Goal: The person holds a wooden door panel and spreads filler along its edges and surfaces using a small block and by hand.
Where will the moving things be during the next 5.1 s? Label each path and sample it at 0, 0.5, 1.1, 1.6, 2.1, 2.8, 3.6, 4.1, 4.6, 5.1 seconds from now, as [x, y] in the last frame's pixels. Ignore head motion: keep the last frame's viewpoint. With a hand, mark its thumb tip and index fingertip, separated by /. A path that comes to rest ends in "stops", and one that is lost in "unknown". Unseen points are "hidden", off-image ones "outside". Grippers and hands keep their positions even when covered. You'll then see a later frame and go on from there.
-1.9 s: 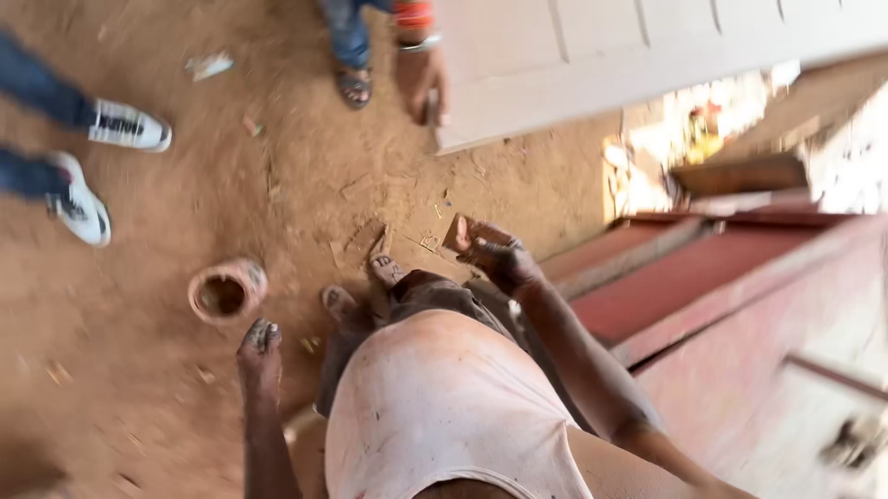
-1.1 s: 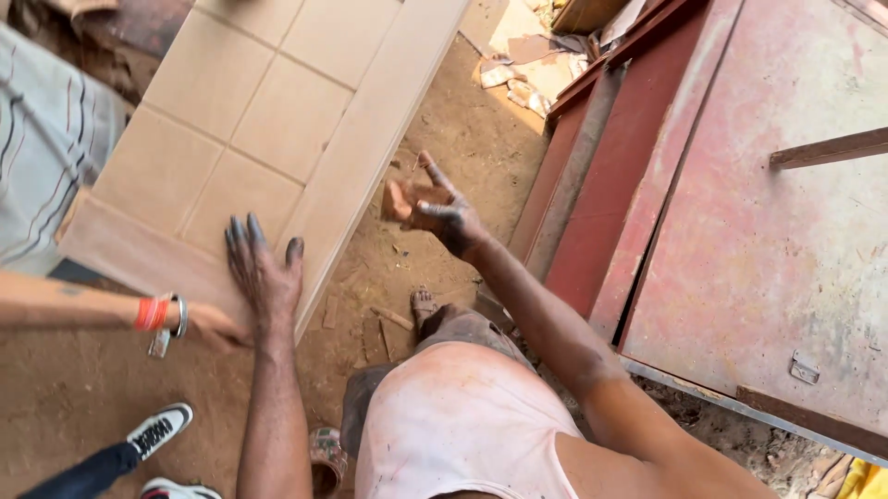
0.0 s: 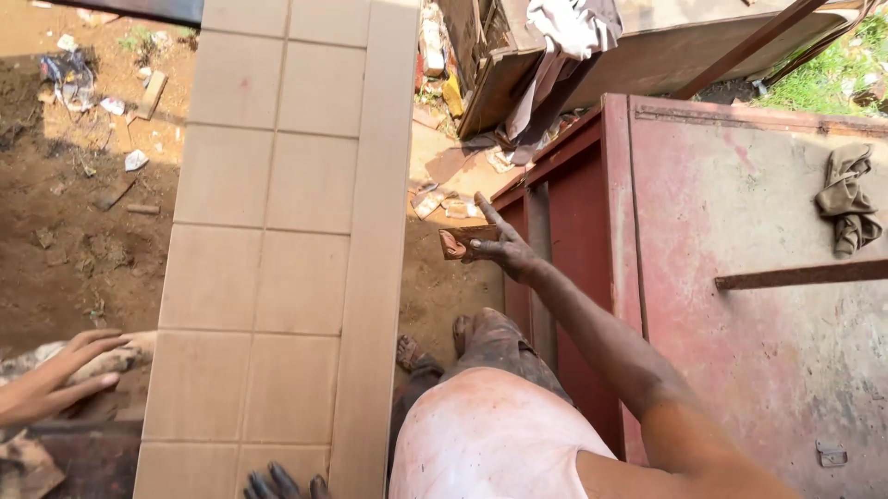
small flat filler scraper: [463, 244] [479, 49] outside outside outside outside outside outside outside outside
left hand: [312, 444]/[264, 430] [323, 65]/[285, 45] [326, 32]/[284, 20] [319, 40]/[277, 29] outside outside outside outside stops
right hand: [472, 244]/[478, 196] [492, 51]/[482, 42] outside outside outside outside outside outside outside outside

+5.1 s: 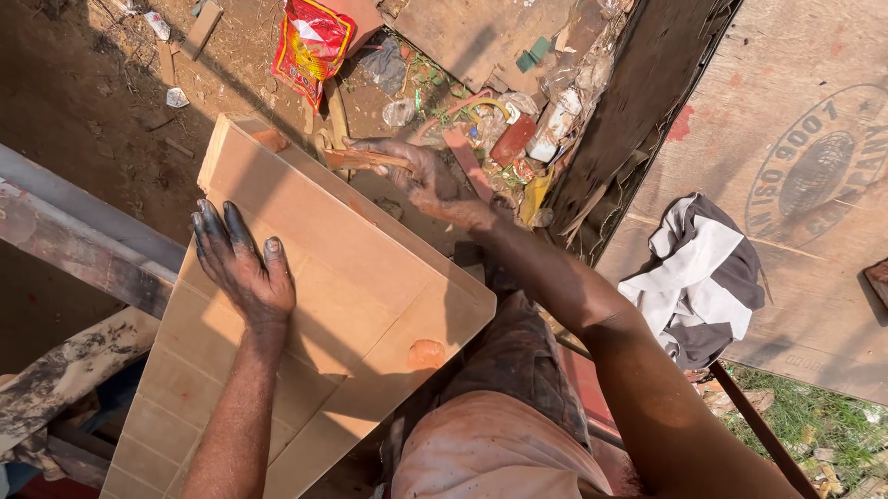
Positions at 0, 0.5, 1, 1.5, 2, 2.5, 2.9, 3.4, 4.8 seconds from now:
small flat filler scraper: [364, 159] [381, 156] [329, 140] [273, 108] [340, 164] [325, 138] [329, 147] [402, 190] [469, 271]
right hand: [379, 176]/[357, 150] [410, 180]/[364, 151] [323, 144]/[294, 141] [295, 120]/[261, 111] [356, 163]/[319, 161] [352, 150]/[304, 133] [354, 147]/[309, 153] [432, 211]/[397, 197] [502, 302]/[475, 265]

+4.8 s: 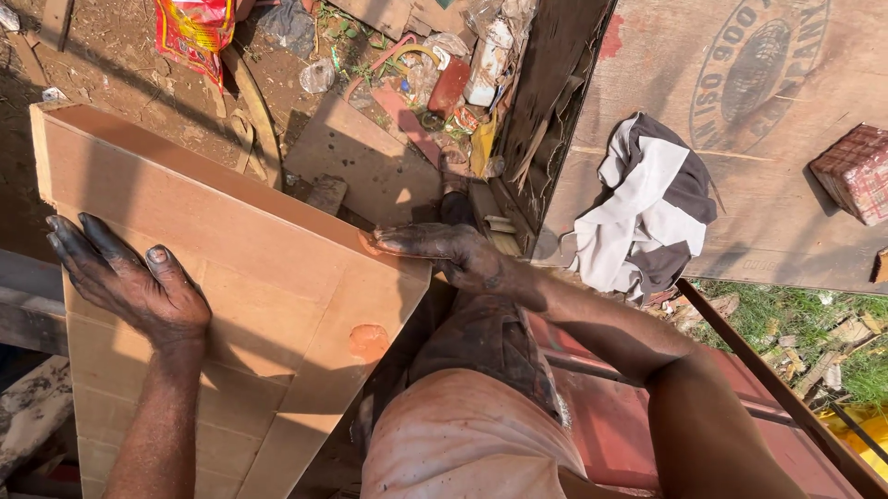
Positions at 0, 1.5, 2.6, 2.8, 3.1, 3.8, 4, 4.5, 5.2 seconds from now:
small flat filler scraper: [391, 249] [435, 262] [436, 299] [438, 294] [435, 304] [413, 354] [437, 305] [444, 259] [409, 350]
left hand: [158, 247]/[88, 217] [167, 250]/[100, 218] [158, 221]/[95, 198] [151, 217]/[86, 196] [158, 219]/[89, 196] [165, 230]/[98, 208] [163, 235]/[95, 214] [172, 244]/[105, 221] [167, 228]/[100, 204]
right hand: [435, 277]/[395, 243] [477, 260]/[435, 256] [442, 311]/[442, 305] [443, 309]/[441, 300] [444, 312]/[439, 299] [425, 360]/[418, 349] [420, 327]/[428, 305] [477, 275]/[450, 254] [419, 361]/[409, 352]

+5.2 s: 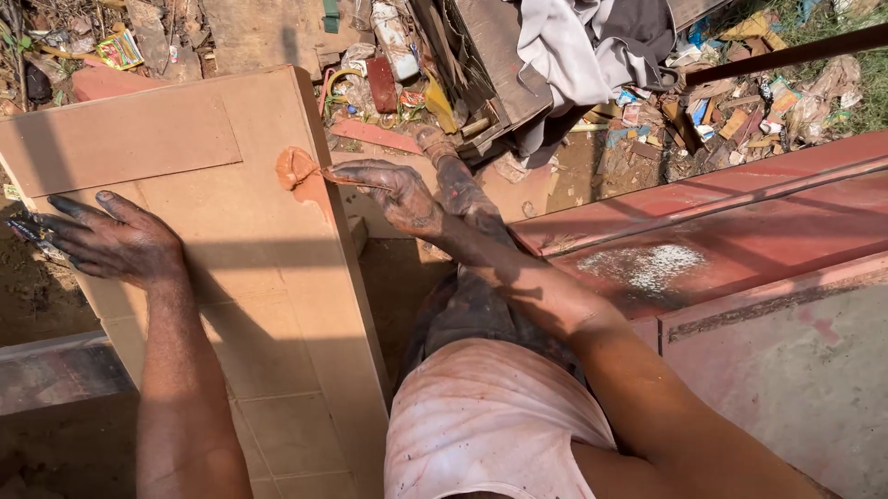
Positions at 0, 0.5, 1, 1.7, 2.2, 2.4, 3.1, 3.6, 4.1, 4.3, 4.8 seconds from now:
small flat filler scraper: [344, 180] [310, 113] [324, 118] [364, 226] [340, 188] [370, 266] [364, 303] [358, 256] [416, 436] [418, 425] [407, 382]
left hand: [105, 200]/[51, 204] [249, 286]/[194, 271] [268, 306]/[215, 293] [269, 308]/[217, 294] [267, 308]/[216, 295] [266, 307]/[214, 295] [265, 307]/[214, 297] [259, 306]/[212, 296] [249, 294]/[207, 283] [267, 314]/[223, 301] [347, 475]/[313, 458]
right hand: [371, 195]/[340, 178] [356, 156]/[308, 122] [337, 130]/[315, 114] [374, 257]/[363, 234] [359, 210]/[343, 189] [377, 268]/[356, 261] [379, 325]/[373, 305] [371, 267]/[355, 257] [435, 430]/[408, 433] [428, 424]/[417, 416] [419, 387]/[409, 375]

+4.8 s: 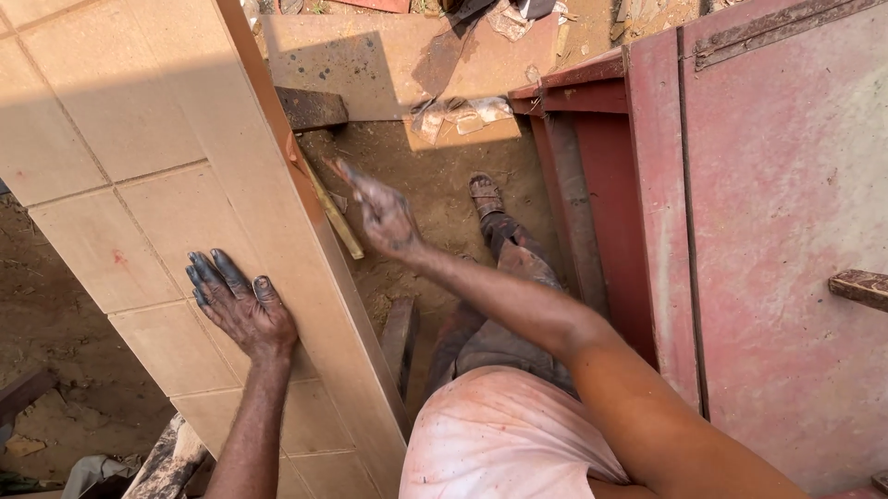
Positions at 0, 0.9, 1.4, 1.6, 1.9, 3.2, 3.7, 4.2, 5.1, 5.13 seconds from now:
small flat filler scraper: [340, 172] [377, 303] [347, 249] [333, 198] [397, 349] [412, 390] [418, 382] [417, 369] [429, 429] [422, 426]
left hand: [260, 275]/[214, 249] [262, 269]/[220, 244] [258, 265]/[217, 243] [259, 267]/[218, 246] [260, 264]/[220, 242] [344, 423]/[314, 402] [343, 424]/[313, 406] [343, 420]/[314, 403] [338, 414]/[309, 401] [337, 414]/[309, 401]
right hand: [362, 187]/[336, 154] [402, 299]/[373, 293] [361, 247]/[335, 245] [347, 201]/[319, 203] [410, 341]/[381, 352] [426, 379]/[397, 390] [429, 390]/[417, 380] [423, 377]/[412, 366] [442, 429]/[425, 431] [438, 422]/[422, 424]

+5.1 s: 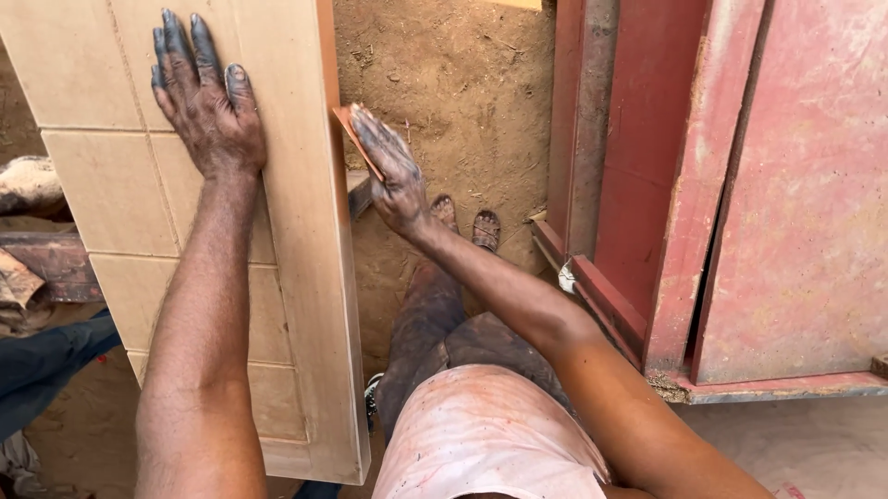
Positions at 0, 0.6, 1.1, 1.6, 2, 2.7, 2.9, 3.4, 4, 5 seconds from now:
small flat filler scraper: [357, 141] [350, 117] [373, 318] [371, 314] [359, 229] [373, 313] [342, 388] [367, 351] [373, 343] [381, 467]
left hand: [235, 67]/[195, 19] [238, 71]/[208, 40] [238, 78]/[196, 62] [276, 311]/[241, 276] [281, 317]/[247, 284] [278, 312]/[244, 282] [279, 310]/[245, 283] [278, 315]/[244, 287] [292, 365]/[261, 341] [291, 372]/[262, 350]
right hand: [380, 157]/[357, 124] [362, 129]/[344, 119] [384, 317]/[360, 308] [378, 321]/[360, 301] [372, 227]/[355, 224] [389, 320]/[367, 310] [358, 374]/[334, 384] [389, 350]/[360, 355] [382, 369]/[382, 346] [395, 458]/[373, 468]

